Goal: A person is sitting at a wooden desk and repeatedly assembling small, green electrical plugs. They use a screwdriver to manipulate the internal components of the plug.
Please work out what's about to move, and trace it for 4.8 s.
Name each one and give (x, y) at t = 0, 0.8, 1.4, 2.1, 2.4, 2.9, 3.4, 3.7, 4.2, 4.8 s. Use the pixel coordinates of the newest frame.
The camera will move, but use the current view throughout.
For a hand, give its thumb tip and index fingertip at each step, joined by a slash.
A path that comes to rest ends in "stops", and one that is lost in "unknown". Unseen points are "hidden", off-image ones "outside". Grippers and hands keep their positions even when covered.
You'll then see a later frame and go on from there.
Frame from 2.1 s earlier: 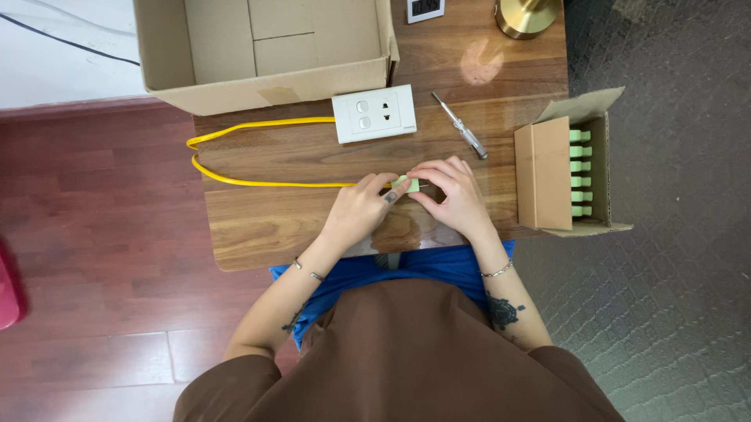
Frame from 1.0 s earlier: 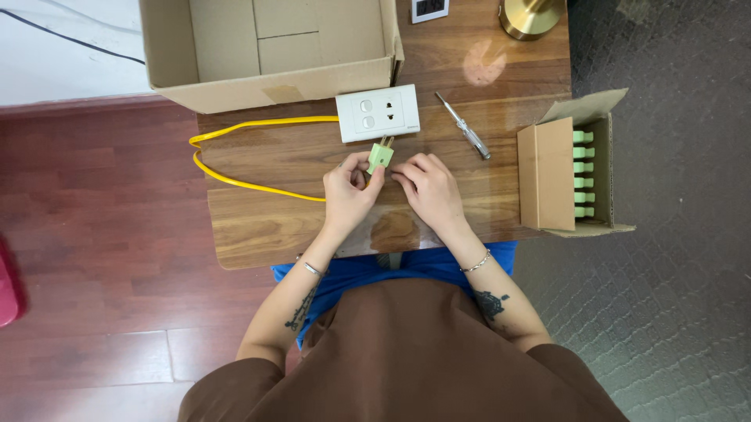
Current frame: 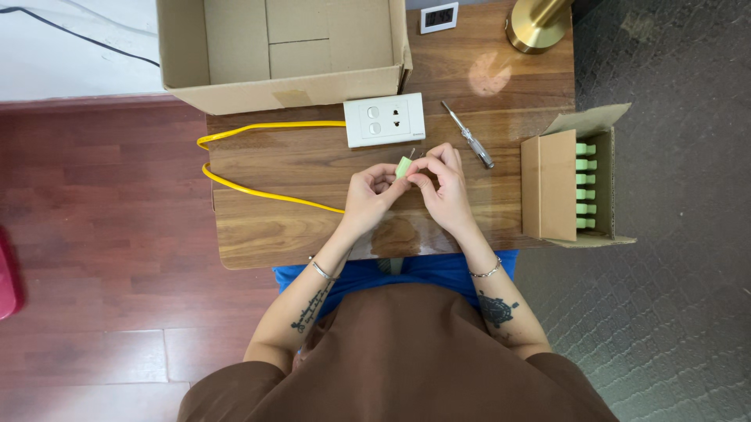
clear-handled screwdriver: (469, 136) (469, 136) (458, 172) (439, 183) stops
left hand: (406, 178)/(405, 170) (403, 175)/(401, 166) (396, 167)/(394, 159) stops
right hand: (405, 171)/(407, 172) (470, 153)/(484, 146) (465, 184)/(469, 176) (442, 189)/(444, 185) (437, 192)/(444, 187) (439, 190)/(439, 180) (443, 184)/(438, 163) (436, 189)/(438, 168) (441, 184)/(438, 167) (430, 187)/(436, 165)

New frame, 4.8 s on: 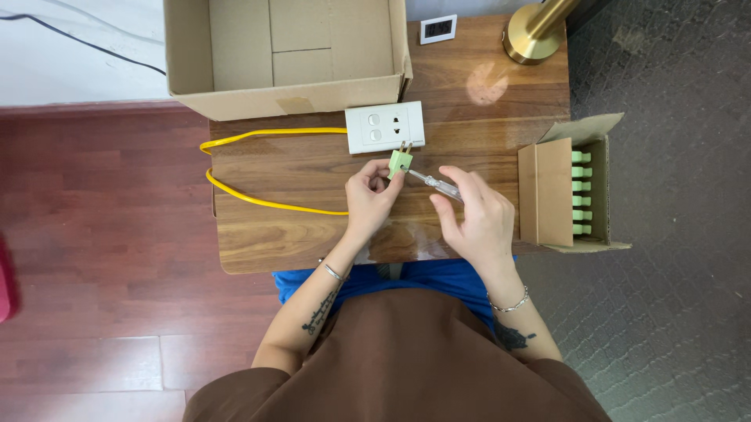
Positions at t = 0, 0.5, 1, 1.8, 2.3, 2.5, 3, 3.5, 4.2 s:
clear-handled screwdriver: (438, 184) (435, 184) (435, 185) (431, 189) (431, 186) (432, 186) (437, 184) (442, 184) (475, 145)
right hand: (430, 192)/(435, 171) (429, 190)/(443, 189) (438, 191)/(440, 188) (436, 198)/(429, 194) (426, 193)/(432, 190) (424, 189)/(435, 189) (433, 180)/(441, 195) (441, 178)/(447, 191) (472, 156)/(482, 157)

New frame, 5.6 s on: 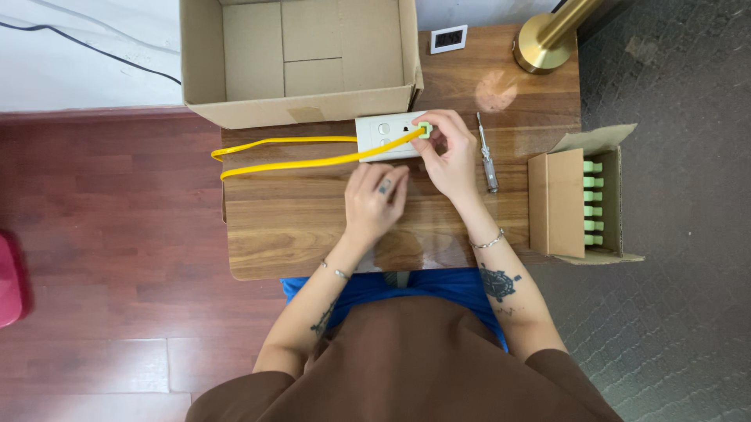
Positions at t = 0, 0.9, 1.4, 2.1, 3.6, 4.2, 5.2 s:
green plug on a yellow cord: (424, 130) (414, 124) (411, 125) (408, 128) stops
left hand: (400, 174)/(402, 169) (390, 146)/(380, 125) (390, 145)/(380, 123) (390, 146)/(380, 124) (381, 137)/(375, 128) (375, 140)/(373, 129) (394, 155)/(378, 124)
right hand: (410, 132)/(412, 121) (394, 130)/(403, 113) (393, 131)/(403, 113) stops

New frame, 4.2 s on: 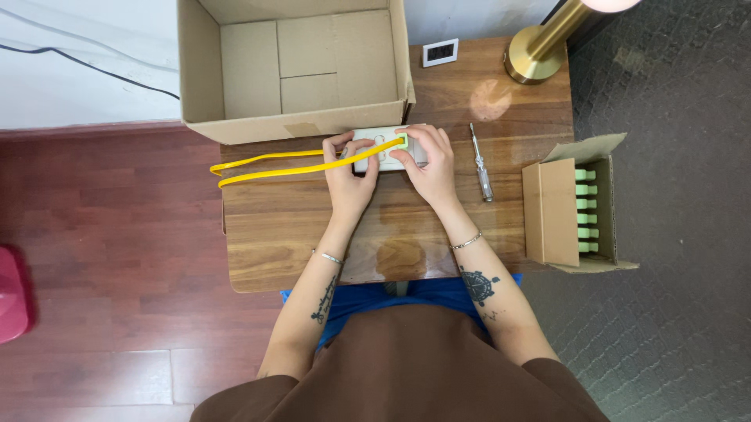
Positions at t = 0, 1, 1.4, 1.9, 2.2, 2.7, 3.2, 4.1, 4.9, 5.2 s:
left hand: (370, 153)/(368, 143) (389, 167)/(373, 137) stops

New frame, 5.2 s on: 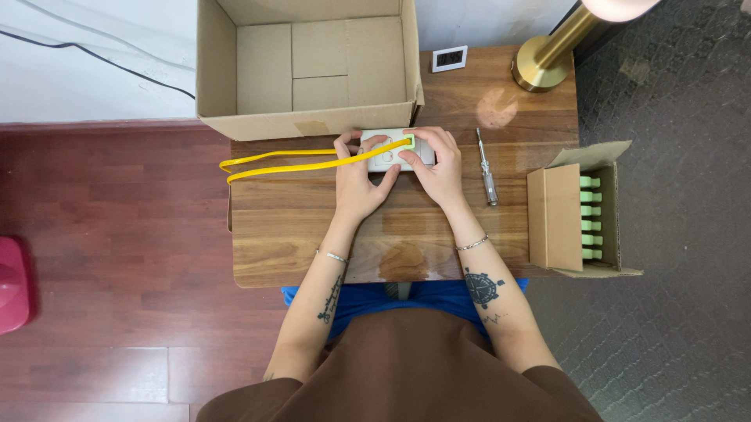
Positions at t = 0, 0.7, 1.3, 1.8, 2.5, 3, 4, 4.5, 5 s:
green plug on a yellow cord: (408, 142) (409, 142) (408, 141) (409, 142) (408, 143) (407, 143) (410, 144) (411, 150) (423, 192)
left hand: (396, 167)/(382, 138) (396, 167)/(387, 140) (396, 168)/(390, 140) (384, 153)/(375, 129) (386, 153)/(378, 132) (389, 154)/(382, 135) (400, 165)/(388, 131) (399, 163)/(387, 133) (421, 216)/(421, 212)
right hand: (395, 149)/(403, 131) (395, 149)/(402, 130) (394, 149)/(402, 131) (395, 149)/(402, 131) (394, 149)/(402, 131) (392, 150)/(400, 131) (393, 152)/(402, 132) (397, 158)/(407, 135) (415, 200)/(420, 184)

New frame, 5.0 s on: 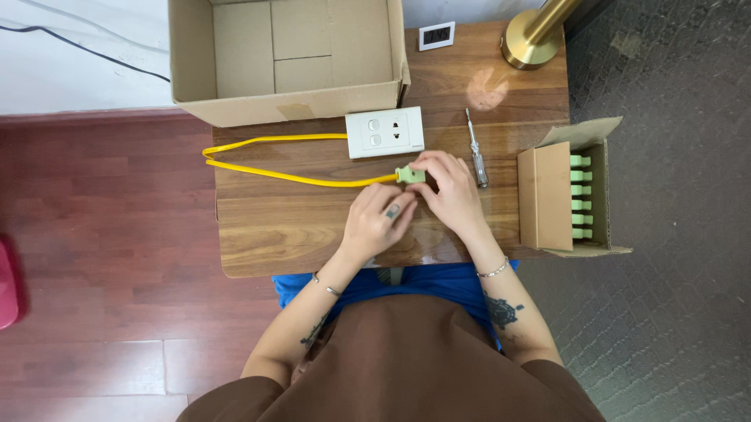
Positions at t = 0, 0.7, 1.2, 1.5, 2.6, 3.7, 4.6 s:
clear-handled screwdriver: (475, 150) (475, 148) (481, 157) (450, 172) (420, 165) stops
left hand: (410, 200)/(410, 195) (411, 186)/(407, 173) stops
right hand: (404, 184)/(409, 167) (463, 169)/(488, 157) (473, 157)/(487, 155) (442, 162)/(457, 158) (402, 164)/(418, 165) (399, 179)/(410, 160) (416, 167)/(410, 163)

